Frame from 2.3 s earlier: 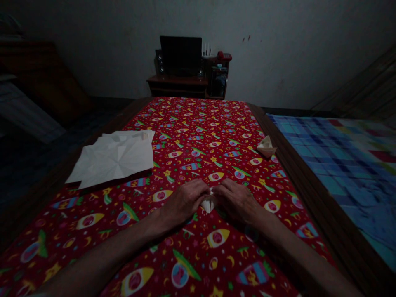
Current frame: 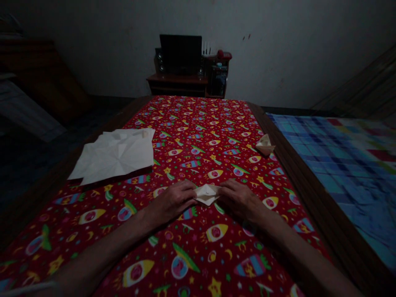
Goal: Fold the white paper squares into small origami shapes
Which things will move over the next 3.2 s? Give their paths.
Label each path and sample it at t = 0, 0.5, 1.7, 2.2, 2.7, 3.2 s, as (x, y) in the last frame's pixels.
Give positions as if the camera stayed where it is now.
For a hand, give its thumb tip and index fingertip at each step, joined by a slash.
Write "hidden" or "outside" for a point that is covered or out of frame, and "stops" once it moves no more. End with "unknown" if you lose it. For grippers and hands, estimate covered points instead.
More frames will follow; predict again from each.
small folded white origami piece: (207, 195) (207, 195) (206, 196) (206, 198) (210, 181) (210, 179)
left hand: (197, 200)/(197, 201) (197, 199)/(197, 202) (201, 195)/(200, 196) (203, 195)/(201, 197) (207, 185)/(213, 182) (208, 189)/(211, 187)
right hand: (221, 199)/(219, 199) (218, 203)/(217, 199) (216, 197)/(212, 200) (213, 198)/(211, 200) (217, 183)/(213, 184) (217, 185)/(214, 195)

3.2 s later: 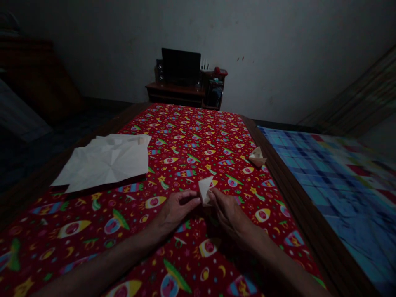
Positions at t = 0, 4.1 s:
left hand: (203, 200)/(205, 198) (194, 199)/(204, 202)

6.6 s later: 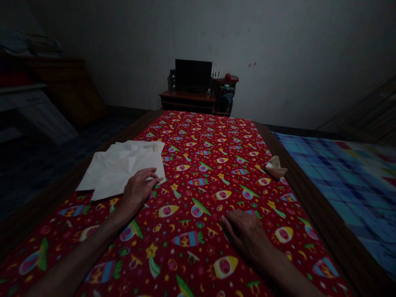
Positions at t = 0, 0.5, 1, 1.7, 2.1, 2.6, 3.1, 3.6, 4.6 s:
white paper sheet: (147, 160) (142, 159) (135, 162) (214, 206) (212, 208) (215, 218) (213, 208) (215, 207) (215, 205)
left hand: (160, 177)/(157, 180) (136, 166)/(133, 163) (127, 157)/(126, 157) (207, 232)/(218, 230) (196, 232)/(206, 224) (189, 226)/(202, 228) (191, 217)/(189, 226) (193, 216)/(190, 224) (216, 227)/(223, 207)
right hand: (224, 221)/(230, 230) (224, 221)/(230, 230) (224, 219)/(230, 230) (244, 217)/(253, 191) (238, 229)/(230, 223) (247, 244)/(234, 236) (237, 219)/(237, 231) (238, 218)/(239, 228) (235, 214)/(237, 222)

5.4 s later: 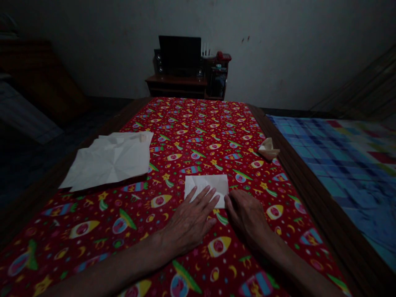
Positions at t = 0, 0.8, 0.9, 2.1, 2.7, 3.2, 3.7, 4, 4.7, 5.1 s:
white paper sheet: (207, 190) (207, 189) (207, 189) (209, 192) (211, 175) (208, 188) (206, 190) (206, 183) stops
left hand: (215, 220)/(221, 199) (214, 221)/(220, 202) (214, 222)/(219, 201) (201, 193)/(204, 176) (181, 174)/(183, 160) (200, 207)/(214, 189) (198, 206)/(209, 198) (192, 190)/(198, 189) (194, 182)/(189, 185) (203, 191)/(213, 182)
right hand: (228, 198)/(231, 207) (213, 226)/(206, 201) (213, 231)/(209, 201) (222, 222)/(219, 205) (223, 193)/(216, 185) (220, 191)/(214, 181) (222, 211)/(209, 201) (222, 194)/(217, 196) (220, 184)/(222, 192) (220, 183)/(223, 192)

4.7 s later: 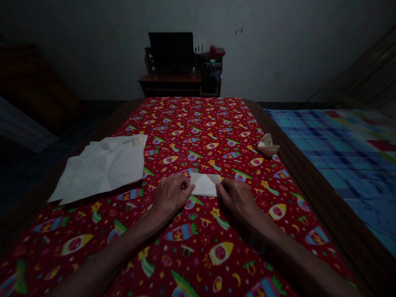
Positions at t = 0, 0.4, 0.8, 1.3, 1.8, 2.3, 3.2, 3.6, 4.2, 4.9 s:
white paper sheet: (205, 185) (207, 184) (206, 183) (205, 184) (207, 184) (205, 184) (206, 195) (199, 202) (200, 199) (200, 198)
left hand: (192, 185)/(186, 189) (201, 195)/(212, 184) (209, 206)/(216, 189) (202, 208)/(205, 188) (201, 202)/(202, 181) (205, 218)/(208, 195) (196, 209)/(200, 201) (193, 232)/(194, 230) (192, 217)/(185, 224) (196, 227)/(206, 217)
right hand: (219, 185)/(222, 194) (219, 184)/(222, 193) (221, 187)/(220, 190) (212, 210)/(212, 185) (204, 216)/(203, 190) (207, 219)/(207, 197) (217, 210)/(216, 211) (212, 225)/(209, 225) (211, 216)/(210, 218) (215, 209)/(214, 212)

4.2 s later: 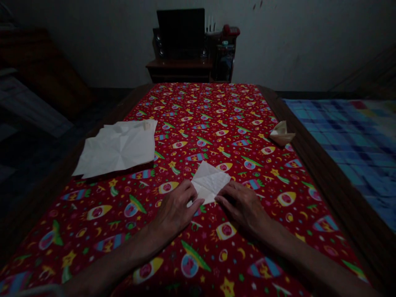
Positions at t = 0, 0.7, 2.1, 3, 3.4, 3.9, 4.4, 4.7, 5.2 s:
white paper sheet: (209, 182) (209, 181) (207, 182) (216, 193) (211, 190) (208, 188) stops
left hand: (201, 198)/(194, 203) (205, 206)/(214, 198) (200, 211)/(210, 201) (193, 210)/(214, 199) (192, 211)/(214, 198) (197, 212)/(215, 202) (201, 215)/(217, 208) (201, 216)/(217, 207) (197, 217)/(216, 207)
right hand: (219, 198)/(218, 200) (223, 192)/(222, 195) (227, 177)/(225, 164) (231, 218)/(222, 215) (222, 199)/(224, 201) (216, 195)/(220, 196) (216, 193)/(222, 197) stops

